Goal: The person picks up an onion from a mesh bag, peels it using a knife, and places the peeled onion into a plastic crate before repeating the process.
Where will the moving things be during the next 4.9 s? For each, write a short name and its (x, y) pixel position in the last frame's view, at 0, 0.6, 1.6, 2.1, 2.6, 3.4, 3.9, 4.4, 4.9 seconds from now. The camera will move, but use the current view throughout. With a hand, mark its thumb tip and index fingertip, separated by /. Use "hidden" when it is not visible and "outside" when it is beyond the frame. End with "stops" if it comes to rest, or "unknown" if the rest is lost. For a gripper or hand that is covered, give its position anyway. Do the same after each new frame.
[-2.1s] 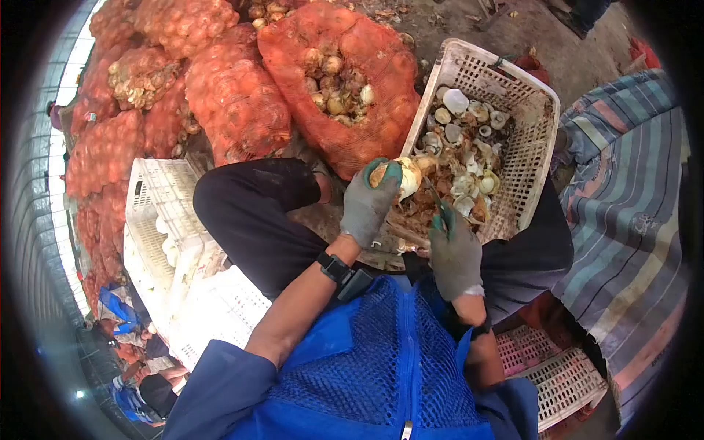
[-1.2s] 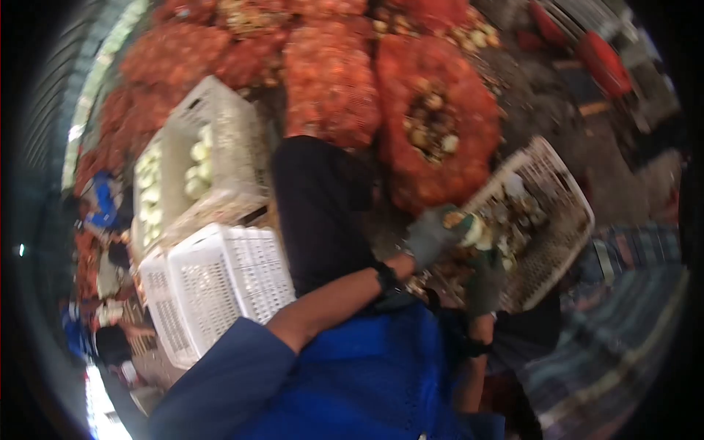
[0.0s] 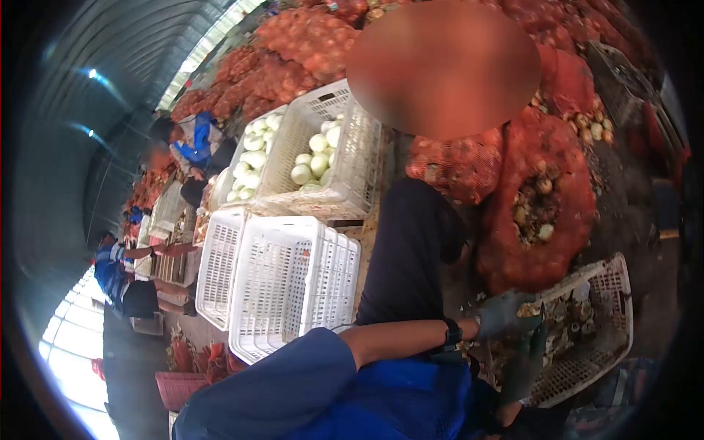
knife with wooden handle: hidden hidden (544, 345) (537, 341) (529, 341) (533, 341) (531, 331) (530, 329) (533, 342)
left hand: (535, 325)/(533, 298) (532, 331)/(532, 299) (534, 318)/(533, 301) (526, 325)/(527, 295) (520, 332)/(531, 298) (531, 325)/(534, 301) (526, 317)/(528, 291) (529, 316)/(524, 292) (529, 309)/(526, 295)

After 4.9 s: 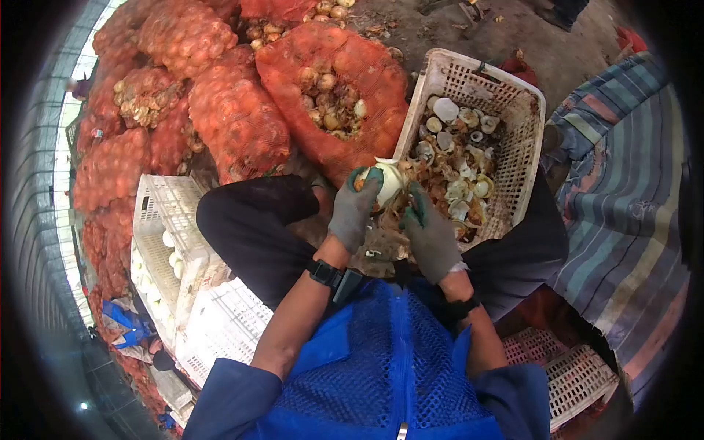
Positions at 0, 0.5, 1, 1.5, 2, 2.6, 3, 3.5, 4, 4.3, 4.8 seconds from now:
large white onion: (381, 185) (384, 184) (379, 188) (404, 201) (382, 194) (373, 194) (376, 190) (414, 192) (380, 194) (374, 195) (376, 203)
knife with wooden handle: (411, 198) (404, 191) (431, 187) (445, 191) (425, 188) (424, 193) (436, 192) (446, 184) (410, 196) stops
left hand: (378, 180)/(373, 171) (385, 178)/(372, 171) (372, 184)/(369, 170) (400, 201)/(398, 174) (387, 191)/(371, 172) (362, 179)/(370, 172) (342, 171)/(374, 164) (398, 186)/(396, 165) (381, 185)/(371, 179) (384, 189)/(373, 181) (370, 196)/(360, 186)
right hand: (407, 217)/(415, 186) (402, 200)/(411, 177) (426, 183)/(420, 181) (434, 186)/(418, 193) (409, 190)/(402, 193) (406, 192)/(401, 203) (420, 195)/(429, 198) (448, 183)/(421, 175) (394, 193)/(401, 185) (396, 191)/(400, 185) (395, 191)/(397, 190)

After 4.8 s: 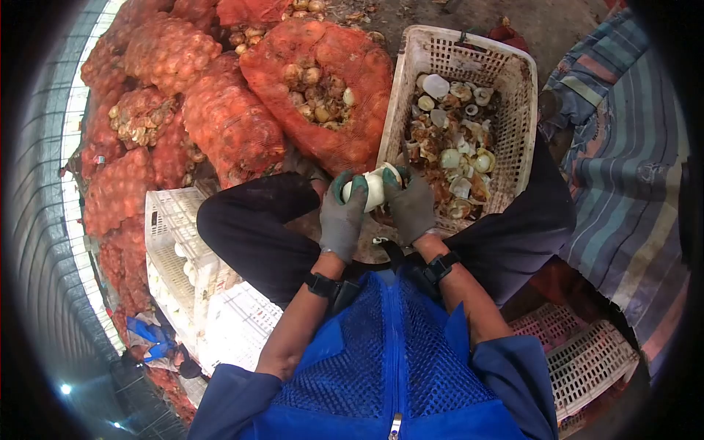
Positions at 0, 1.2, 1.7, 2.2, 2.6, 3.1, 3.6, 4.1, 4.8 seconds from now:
large white onion: (368, 189) (215, 210) (215, 225) (239, 261) (136, 267) hidden hidden hidden hidden
small pale onion: (349, 98) (349, 98) (349, 98) (349, 98) (349, 98) (349, 98) (349, 98) (348, 107) (346, 130)
knife with wooden handle: (404, 176) (457, 169) (330, 192) (385, 166) (449, 170) (454, 164) (446, 152) (439, 157) (423, 149)
left hand: (360, 184)/(351, 174) (184, 211)/(215, 177) (184, 225)/(215, 183) (183, 256)/(248, 190) (142, 265)/(125, 259) (202, 145)/(202, 137) (331, 118)/(321, 107) (352, 99)/(347, 93) (355, 134)/(346, 111)
right hand: (383, 175)/(387, 174) (442, 166)/(436, 166) (312, 222)/(316, 207) (369, 186)/(363, 181) (442, 169)/(435, 167) (443, 167)/(438, 160) (440, 149)/(434, 156) (432, 152)/(430, 162) (411, 158)/(407, 157)

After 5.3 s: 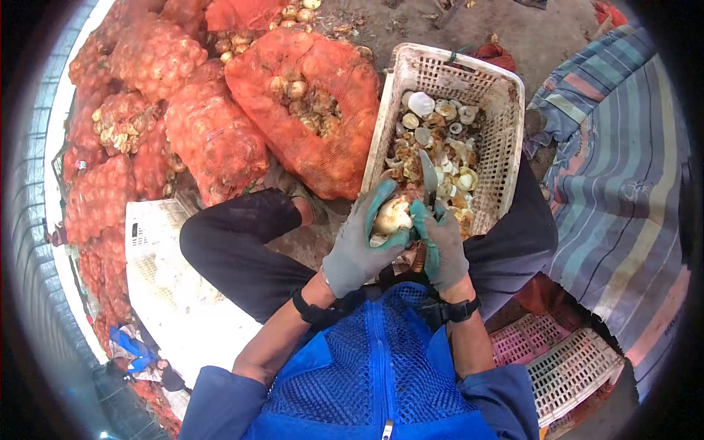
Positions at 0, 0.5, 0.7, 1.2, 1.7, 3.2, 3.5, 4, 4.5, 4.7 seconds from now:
small pale onion: (393, 217) (389, 217) (386, 213) (386, 217) (392, 224) (389, 216) (390, 221) (402, 228) (400, 216) (403, 219)
knife with wooden handle: (429, 200) (417, 203) (420, 215) (410, 230) (417, 220) (399, 227) (405, 230) (418, 224) (453, 203) (438, 217)
left hand: (403, 239)/(391, 184) (390, 228)/(387, 196) (387, 224)/(382, 191) (395, 230)/(377, 187) (384, 229)/(386, 195) (398, 234)/(383, 206) (393, 241)/(381, 211) (401, 238)/(405, 223) (397, 221)/(403, 203) (397, 221)/(403, 207)
right hand: (416, 208)/(406, 202) (408, 223)/(406, 212) (410, 225)/(415, 205) (403, 239)/(413, 204) (419, 232)/(424, 203) (406, 238)/(409, 201) (413, 241)/(411, 202) (427, 239)/(424, 208) (432, 220)/(433, 203) (417, 232)/(423, 212)

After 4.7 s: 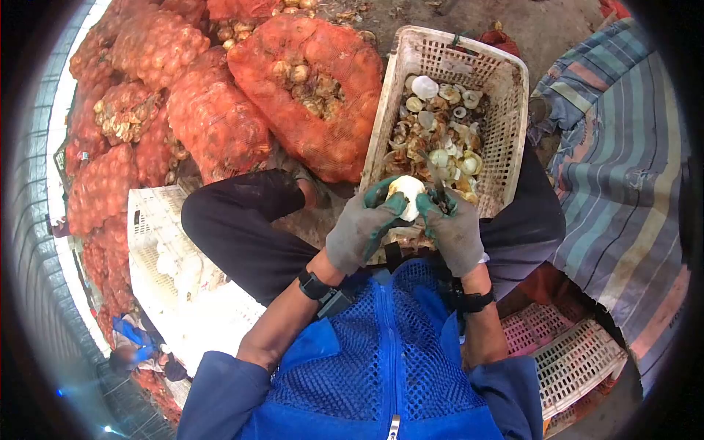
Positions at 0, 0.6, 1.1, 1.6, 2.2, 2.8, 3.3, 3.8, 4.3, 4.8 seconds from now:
small pale onion: (406, 197) (415, 202) (404, 215) (398, 213) (408, 195) (375, 191) (235, 212) hidden hidden hidden
knife with wooden handle: (442, 195) (446, 186) (427, 202) (463, 187) (445, 184) (423, 178) (428, 165) (431, 158) (436, 149) (433, 142)
left hand: (400, 197)/(407, 185) (409, 202)/(413, 191) (409, 209)/(417, 204) (406, 218)/(407, 187) (410, 210)/(407, 176) (376, 192)/(388, 180) (240, 221)/(234, 189) (182, 306)/(163, 296) (292, 138)/(287, 125) (334, 120)/(335, 113)
right hand: (420, 209)/(426, 190) (430, 197)/(438, 193) (412, 209)/(417, 194) (446, 185)/(466, 173) (425, 188)/(415, 182) (406, 191)/(409, 179) (411, 173)/(413, 168) (416, 166)/(417, 163) (429, 147)/(428, 143) (425, 146)/(420, 151)

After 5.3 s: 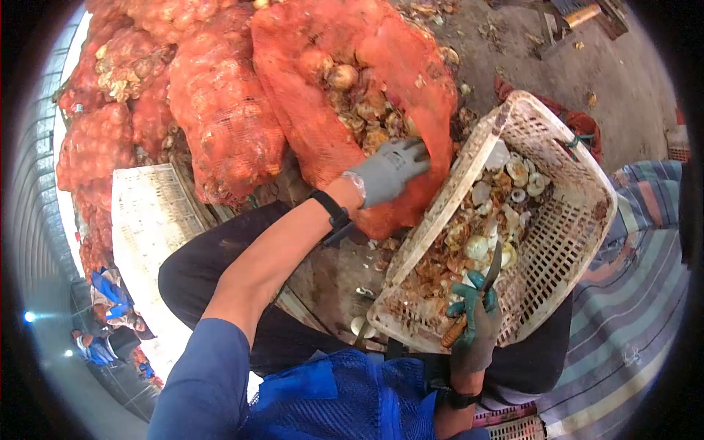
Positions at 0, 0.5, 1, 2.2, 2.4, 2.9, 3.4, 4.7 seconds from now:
large brown onion: hidden hidden hidden (348, 132) (348, 132) (377, 149) (358, 138) (413, 361)
knife with wooden handle: (485, 286) (484, 284) (483, 286) (480, 296) (476, 292) (473, 284) (478, 290) (478, 359)
open red mesh onion bag: (357, 110) (354, 98) (357, 94) (352, 99) stops
left hand: (405, 179)/(428, 163) (424, 170)/(433, 157) (414, 191)/(421, 165) (373, 176)/(348, 150) (349, 153)/(335, 141) (384, 174)/(358, 127) (378, 140)/(350, 122) (409, 379)/(419, 314)
right hand: (476, 291)/(469, 278) (474, 286)/(471, 276) (474, 291)/(469, 278) (472, 302)/(468, 284) (466, 300)/(461, 283) (459, 298)/(455, 282) (462, 301)/(462, 284) (451, 370)/(457, 340)

